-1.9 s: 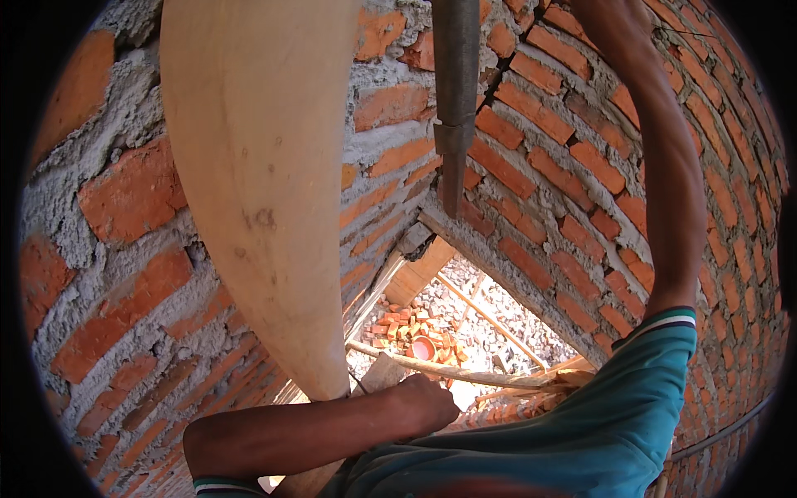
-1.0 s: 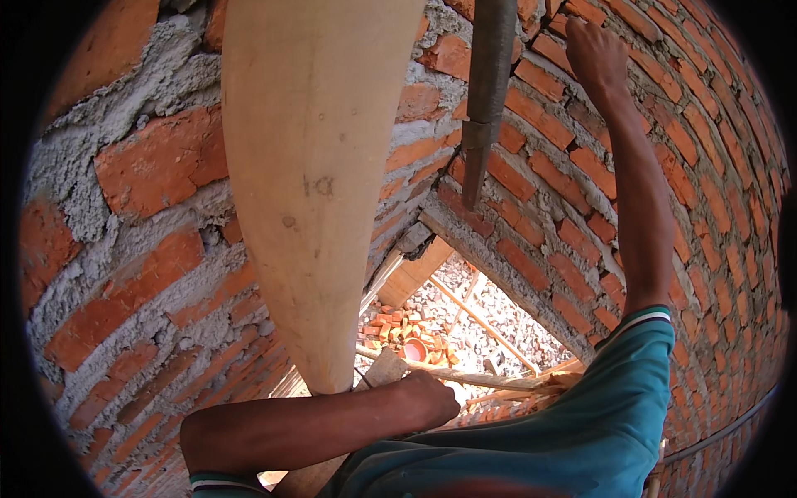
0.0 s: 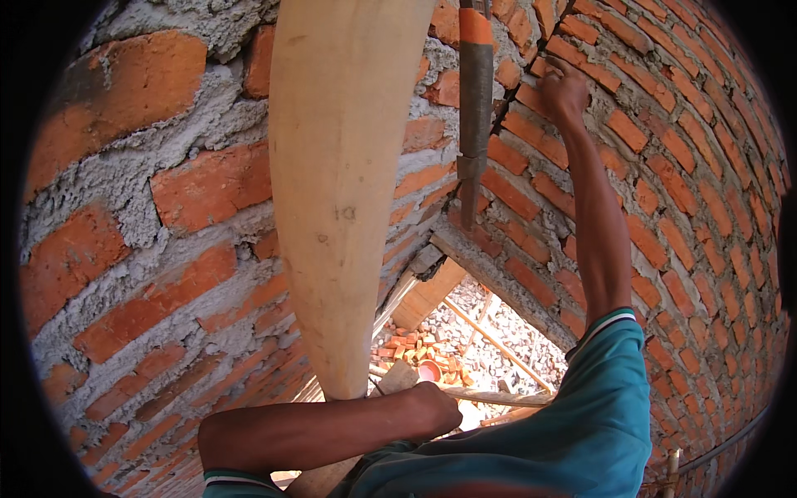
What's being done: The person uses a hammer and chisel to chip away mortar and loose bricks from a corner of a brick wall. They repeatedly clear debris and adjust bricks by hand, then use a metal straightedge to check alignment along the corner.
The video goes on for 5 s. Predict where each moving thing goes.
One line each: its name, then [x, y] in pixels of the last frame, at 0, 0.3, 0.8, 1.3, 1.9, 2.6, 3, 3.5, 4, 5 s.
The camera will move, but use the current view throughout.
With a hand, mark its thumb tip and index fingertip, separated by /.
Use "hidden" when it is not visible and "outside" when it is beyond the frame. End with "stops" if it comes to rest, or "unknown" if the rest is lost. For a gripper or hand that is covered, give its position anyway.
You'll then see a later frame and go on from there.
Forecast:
left hand: [429, 432]/[432, 425] [426, 432]/[428, 428] [423, 431]/[426, 428] [417, 433]/[421, 426] [423, 427]/[423, 418] [409, 418]/[408, 407] [413, 418]/[412, 410] [423, 417]/[422, 414] stops
right hand: [549, 72]/[550, 55] [544, 69]/[541, 58] [540, 62]/[539, 57] [542, 66]/[542, 57] [547, 77]/[543, 65] [541, 73]/[543, 64] [545, 73]/[541, 71] [566, 42]/[567, 44] [575, 39]/[572, 37] [557, 34]/[556, 32]

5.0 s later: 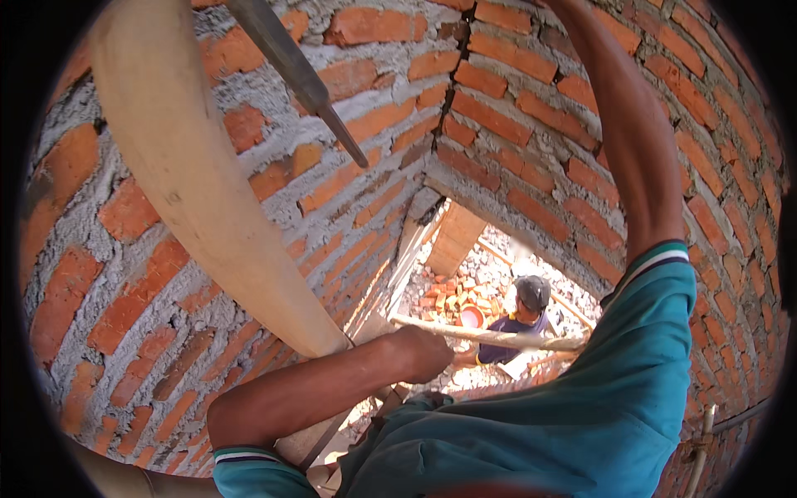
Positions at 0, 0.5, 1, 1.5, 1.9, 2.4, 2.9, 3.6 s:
thin metal tie wire: hidden hidden [434, 237] hidden hidden hidden [438, 289] [413, 347]
left hand: [429, 372]/[428, 365] [484, 265]/[471, 238] [453, 243]/[443, 227] [491, 329]/[475, 324] [500, 317]/[490, 330] [485, 305]/[456, 313] [463, 264]/[454, 279] [420, 225]/[413, 252]

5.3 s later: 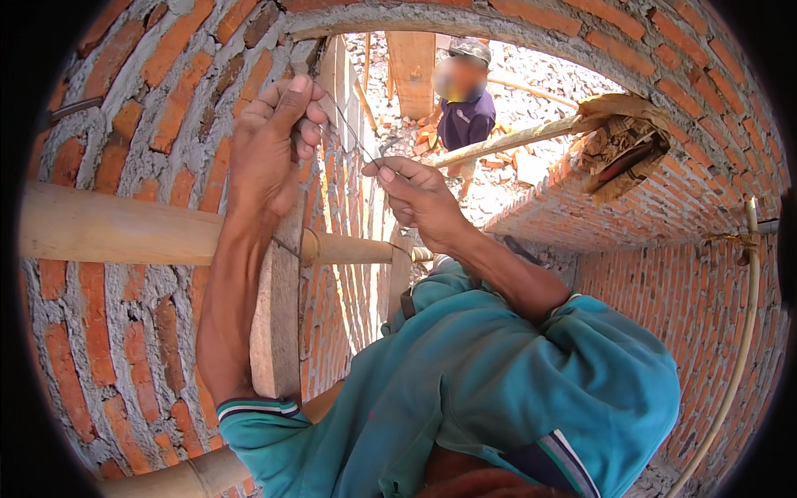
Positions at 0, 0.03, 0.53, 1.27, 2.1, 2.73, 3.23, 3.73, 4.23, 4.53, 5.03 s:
thin metal tie wire: [347, 126] [345, 129] [360, 127] [347, 130] [372, 94] [377, 105] [349, 106] [351, 89] [359, 110] [363, 91] [340, 90]
left hand: [305, 77]/[319, 93] [299, 76]/[313, 92] [318, 77]/[326, 93] [310, 79]/[307, 99] [306, 67]/[327, 73] [301, 82]/[339, 74] [265, 64]/[307, 55] [260, 70]/[292, 65] [278, 82]/[290, 91] [270, 71]/[298, 76] [254, 72]/[274, 79]
right hand: [385, 169]/[368, 172] [380, 173]/[363, 177] [392, 177]/[377, 172] [393, 190]/[375, 185] [419, 154]/[403, 152] [403, 145]/[386, 146] [395, 148]/[378, 144] [397, 118]/[388, 106] [409, 134]/[401, 118] [429, 119]/[422, 105] [424, 132]/[418, 115]

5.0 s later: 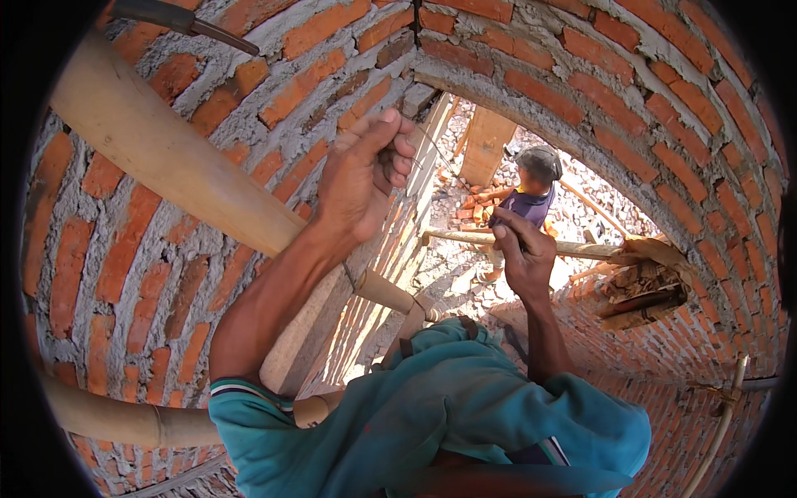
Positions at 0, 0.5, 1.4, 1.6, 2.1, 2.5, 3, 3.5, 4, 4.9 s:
thin metal tie wire: [448, 164] [474, 85] hidden hidden hidden hidden hidden hidden hidden hidden
left hand: [391, 113]/[402, 128] [386, 115]/[398, 113] [467, 258]/[468, 252] [465, 261]/[468, 256] [462, 269]/[464, 260] [463, 273]/[463, 262] [462, 277]/[458, 267] [460, 279]/[453, 269] [479, 254]/[493, 229] unknown
right hand: [495, 228]/[496, 212] [565, 143]/[562, 121] unknown

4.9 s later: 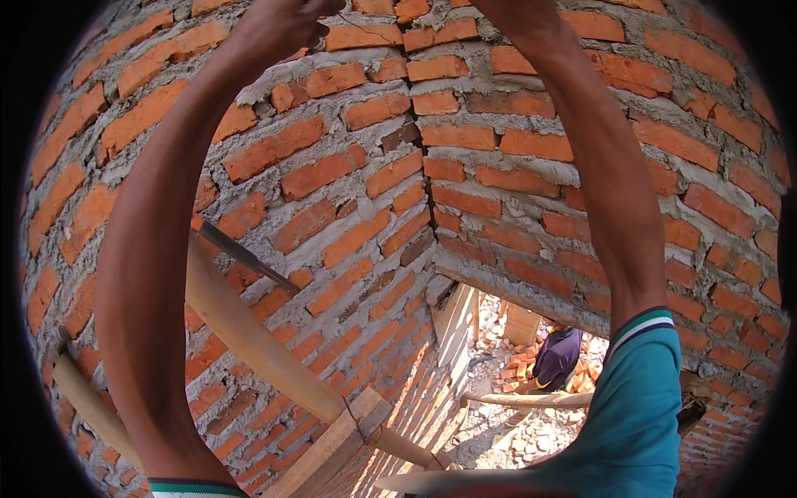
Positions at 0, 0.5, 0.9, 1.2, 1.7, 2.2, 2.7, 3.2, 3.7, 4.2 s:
thin metal tie wire: [367, 30] [324, 44] [338, 32] [359, 35] [363, 38] [379, 41] [400, 37] [401, 29] [381, 18] hidden
left hand: outside/[335, 13] [292, 28]/[289, 37] [303, 6]/[308, 15] outside/[329, 20] [341, 6]/[337, 30] [362, 19]/[357, 28] [392, 38]/[381, 47] [382, 47]/[384, 54] [381, 45]/[376, 50] [368, 29]/[368, 34]
right hand: outside [401, 63]/[406, 65] [407, 53]/[402, 46] [408, 51]/[403, 46] [407, 52]/[400, 49] [414, 48]/[407, 44] [420, 41]/[413, 36] [432, 39]/[419, 33] [444, 29]/[448, 25] [458, 35]/[459, 35]

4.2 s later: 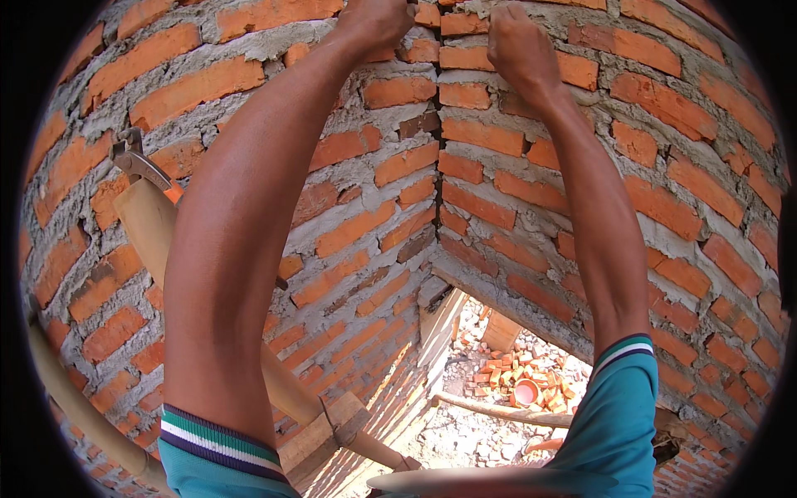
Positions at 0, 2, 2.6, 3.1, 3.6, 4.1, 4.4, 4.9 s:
thin metal tie wire: hidden hidden hidden hidden [517, 399] [397, 441] [360, 314] [355, 373]
left hand: [408, 2]/[406, 8] [337, 496]/[364, 457] outside outside/[404, 474] [499, 395]/[502, 405] [357, 331]/[405, 352] [182, 277]/[245, 263] [158, 211]/[172, 217]
right hand: [504, 28]/[503, 29] outside [502, 465]/[522, 450] [489, 477]/[491, 475] [509, 434]/[511, 409] [411, 465]/[397, 461] [514, 432]/[498, 426] [522, 446]/[519, 435]

